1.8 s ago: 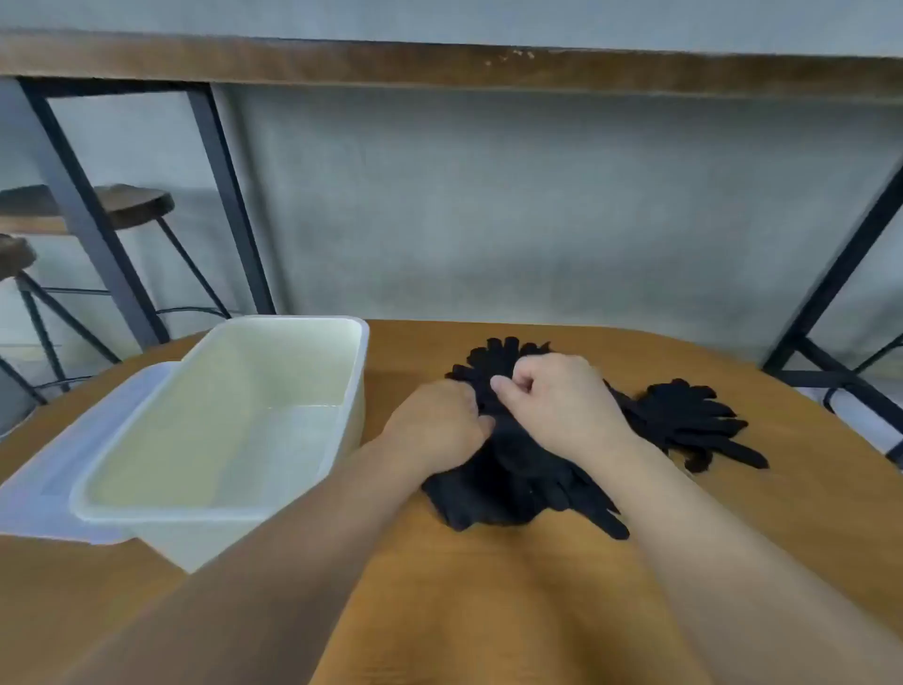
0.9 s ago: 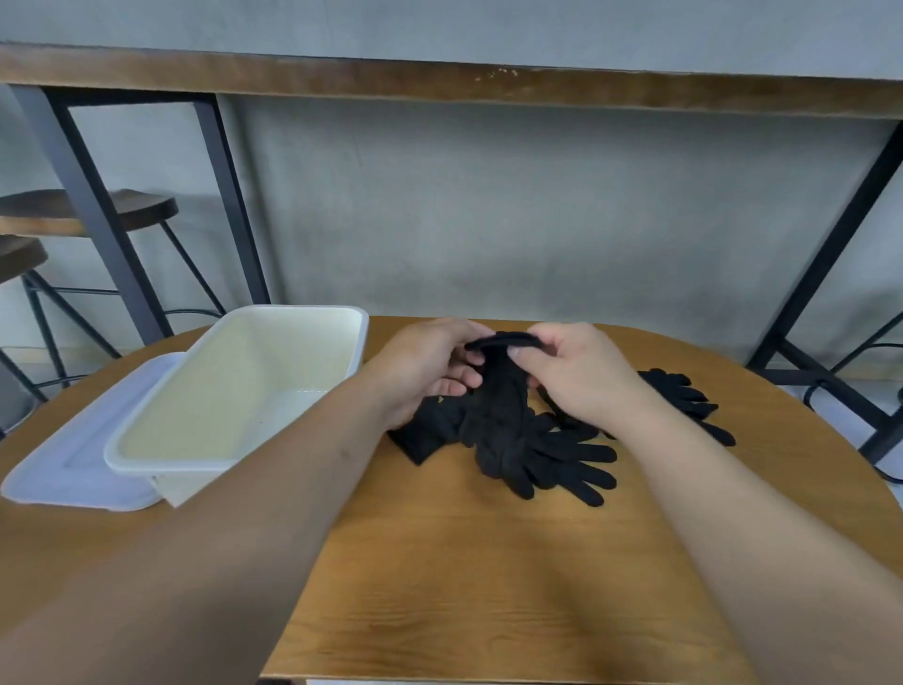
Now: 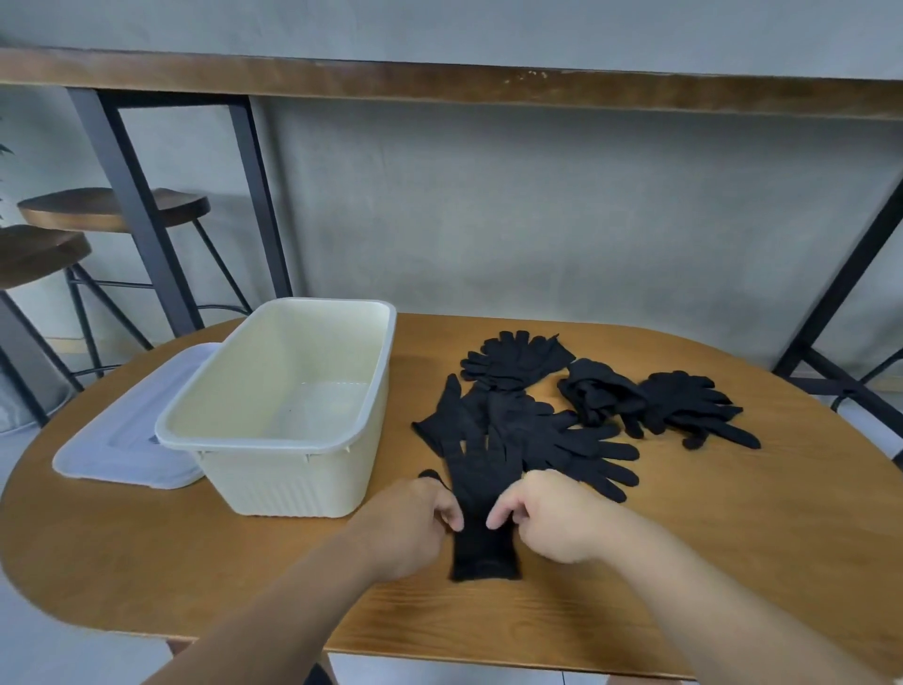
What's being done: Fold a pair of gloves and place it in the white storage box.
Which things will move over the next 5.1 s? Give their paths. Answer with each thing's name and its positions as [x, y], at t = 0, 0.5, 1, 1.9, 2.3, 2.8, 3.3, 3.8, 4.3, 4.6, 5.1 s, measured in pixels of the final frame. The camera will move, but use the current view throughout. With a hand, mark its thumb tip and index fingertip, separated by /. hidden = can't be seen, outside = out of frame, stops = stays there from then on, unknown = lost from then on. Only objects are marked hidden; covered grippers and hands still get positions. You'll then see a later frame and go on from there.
black knit glove: [481, 494] [485, 516] stops
black knit glove: [526, 428] [526, 428] [532, 415] [562, 346] [569, 335] [547, 374] [505, 394] [472, 498] [472, 508] [472, 512] [472, 517]
left hand: [438, 516]/[466, 528] [475, 504]/[470, 510] [491, 414]/[493, 400] [534, 338]/[542, 331] [546, 314]/[549, 316] [530, 329]/[534, 326] [503, 342]/[509, 337] [456, 557]/[463, 547] [468, 567]/[470, 525] [467, 574]/[470, 531] [473, 561]/[478, 546]
right hand: [524, 512]/[482, 519] [501, 493]/[497, 504] [539, 458]/[542, 431] [572, 335]/[576, 359] [571, 338]/[574, 345] [553, 321]/[565, 340] [524, 337]/[517, 338] [471, 542]/[463, 529] [478, 548]/[471, 536] [469, 553]/[460, 537] [475, 573]/[461, 542]

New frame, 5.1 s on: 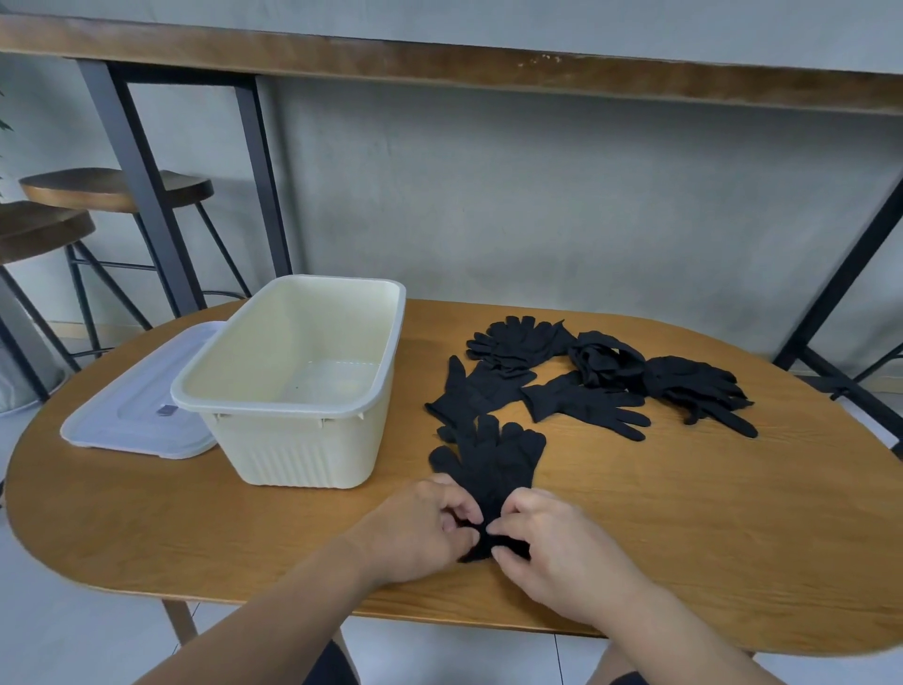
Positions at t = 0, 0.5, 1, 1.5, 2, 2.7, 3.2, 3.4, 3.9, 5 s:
black knit glove: [485, 490] [485, 490] [485, 490] [485, 490] [485, 490] [485, 490] [485, 490] [502, 485] stops
black knit glove: [490, 473] [500, 481] [499, 479] [500, 484] [510, 488] [512, 486] [509, 480] [505, 479] [507, 486] [509, 486]
left hand: [483, 528]/[486, 515] [480, 428]/[456, 409] [485, 412]/[488, 401] [528, 436]/[517, 440] [510, 466]/[502, 467] [519, 543]/[508, 472] [491, 504]/[498, 483] [498, 538]/[497, 525] [497, 533]/[506, 527] [501, 458]/[479, 457]
right hand: [485, 538]/[470, 511] [481, 535]/[484, 535] [483, 524]/[487, 531] [487, 522]/[486, 528] [538, 444]/[523, 448] [551, 425]/[542, 422] [498, 558]/[493, 531] [505, 544]/[487, 517] [510, 569]/[497, 534] [513, 491]/[542, 505]

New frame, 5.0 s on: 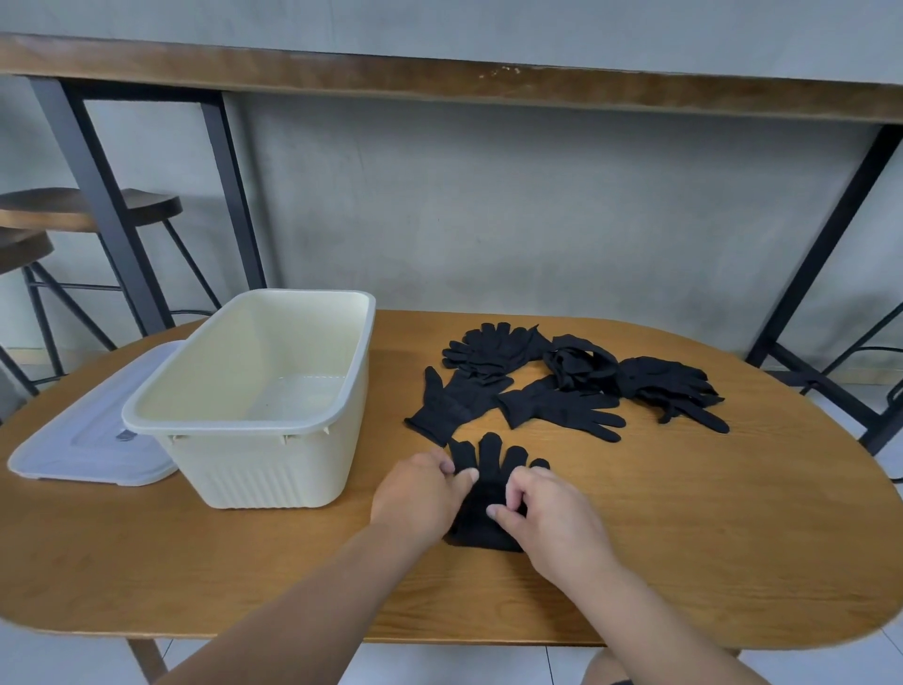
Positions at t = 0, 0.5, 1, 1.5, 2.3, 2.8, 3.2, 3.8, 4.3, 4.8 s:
black knit glove: [484, 497] [481, 493] [492, 495] [489, 501] [478, 501] [481, 508] [477, 492] [475, 489] [444, 318] [306, 351]
black knit glove: [484, 494] [482, 490] [491, 492] [489, 498] [478, 500] [481, 508] [477, 491] [475, 488] [445, 318] [307, 352]
left hand: [475, 466]/[453, 466] [466, 442]/[461, 429] [499, 558]/[496, 522] [490, 541]/[494, 518] [475, 487]/[473, 486] [475, 505]/[482, 491] [471, 470]/[467, 475] [467, 490]/[472, 470] [422, 321]/[416, 316] [280, 344]/[280, 342]
right hand: [487, 500]/[516, 513] [489, 496]/[514, 510] [487, 502]/[515, 511] [491, 538]/[478, 506] [478, 489]/[483, 492] [486, 514]/[475, 494] [482, 467]/[484, 464] [477, 495]/[465, 457] [439, 331]/[432, 330] [304, 344]/[311, 361]

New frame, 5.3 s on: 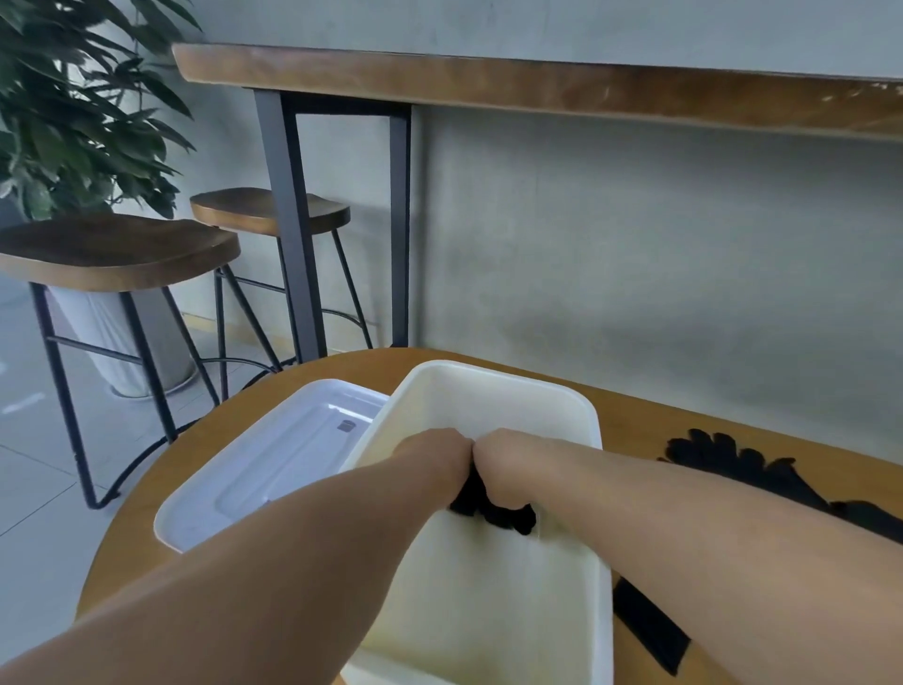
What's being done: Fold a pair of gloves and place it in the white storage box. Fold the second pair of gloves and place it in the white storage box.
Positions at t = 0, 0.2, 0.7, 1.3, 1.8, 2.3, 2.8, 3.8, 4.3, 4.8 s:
black knit glove: [652, 621] [652, 621] [652, 621] [695, 568] [680, 574] [735, 600] [825, 516] outside stops
black knit glove: [843, 629] [843, 629] [843, 629] [843, 629] [843, 629] [843, 629] [843, 629] [843, 629] [868, 631] outside
left hand: [462, 484]/[457, 470] [465, 487]/[459, 467] [518, 354]/[483, 373] [645, 610]/[646, 580] [660, 631]/[661, 607] [770, 634]/[767, 605] [866, 494]/[895, 493] outside [772, 623]/[795, 606] outside
right hand: [495, 482]/[493, 482] [490, 513]/[496, 521] [570, 350]/[581, 376] [699, 644]/[693, 621] [737, 643]/[725, 656] [793, 614]/[782, 625] outside outside/[823, 647] [849, 642]/[830, 648] outside

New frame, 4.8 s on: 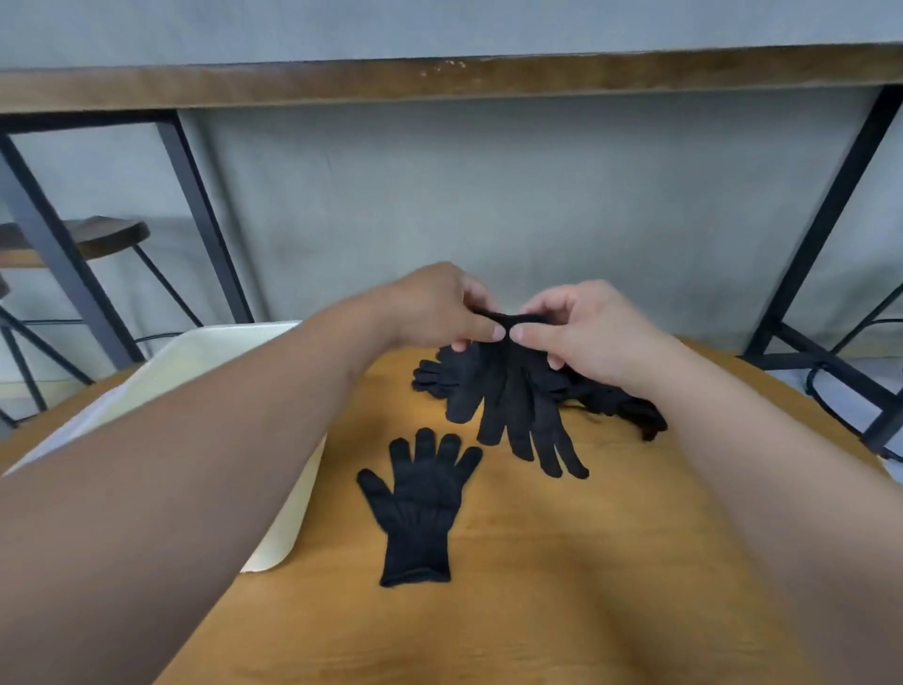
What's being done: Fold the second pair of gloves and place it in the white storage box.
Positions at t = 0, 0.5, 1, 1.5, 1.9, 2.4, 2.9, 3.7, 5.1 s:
black knit glove: [514, 386] [425, 399] [390, 488] [379, 499] [373, 505] [389, 502] [388, 501] [387, 513] [395, 513]
left hand: [506, 327]/[504, 329] [420, 339]/[428, 341] [407, 552]/[413, 521] [406, 575]/[404, 515] [388, 562]/[395, 536] [390, 501]/[380, 464] [418, 549]/[421, 520] [400, 559]/[411, 546] [410, 550]/[419, 514]
right hand: [511, 327]/[510, 326] [443, 343]/[433, 349] [412, 539]/[401, 519] [404, 532]/[389, 525] [400, 566]/[388, 542] [403, 550]/[394, 550] [399, 570]/[400, 546] [424, 563]/[406, 539] [422, 550]/[410, 513]

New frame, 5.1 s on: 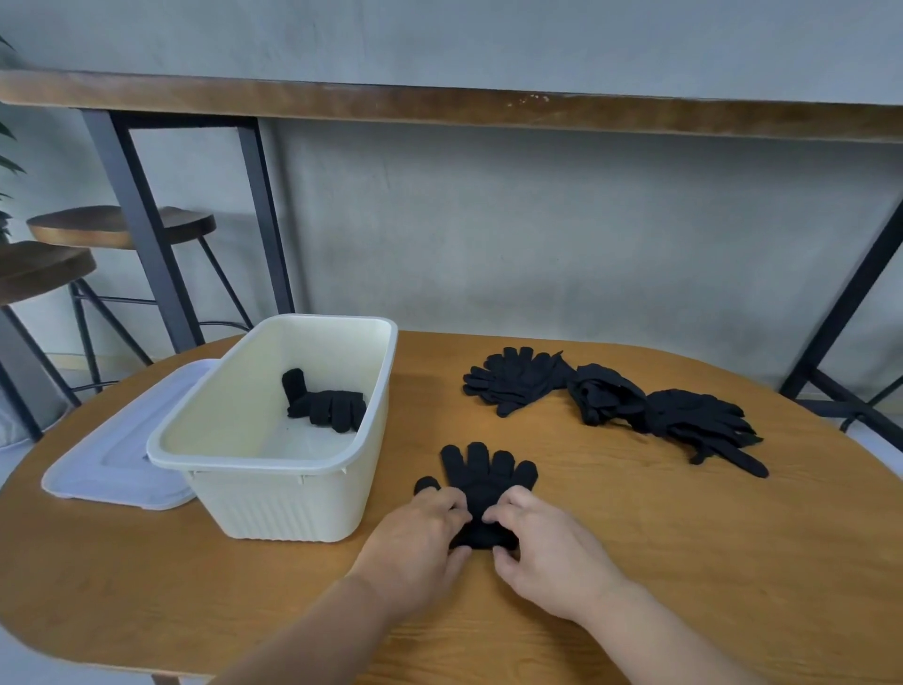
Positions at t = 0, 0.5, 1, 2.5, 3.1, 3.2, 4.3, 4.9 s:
black knit glove: [480, 497] [480, 510] [478, 509] [494, 492] [340, 310] [316, 338] [319, 422] [308, 410]
black knit glove: [481, 493] [480, 507] [478, 506] [493, 490] [338, 306] [314, 335] [318, 420] [311, 406]
left hand: [477, 536]/[483, 505] [470, 503]/[470, 496] [485, 521]/[481, 489] [477, 498]/[461, 481] [332, 307]/[332, 302] [308, 335]/[309, 321] [303, 407]/[298, 399] [305, 336]/[301, 347]
right hand: [488, 537]/[474, 503] [492, 501]/[493, 503] [488, 524]/[477, 488] [489, 496]/[484, 488] [359, 312]/[372, 320] [329, 338]/[342, 339] [331, 417]/[339, 407] [340, 322]/[353, 330]

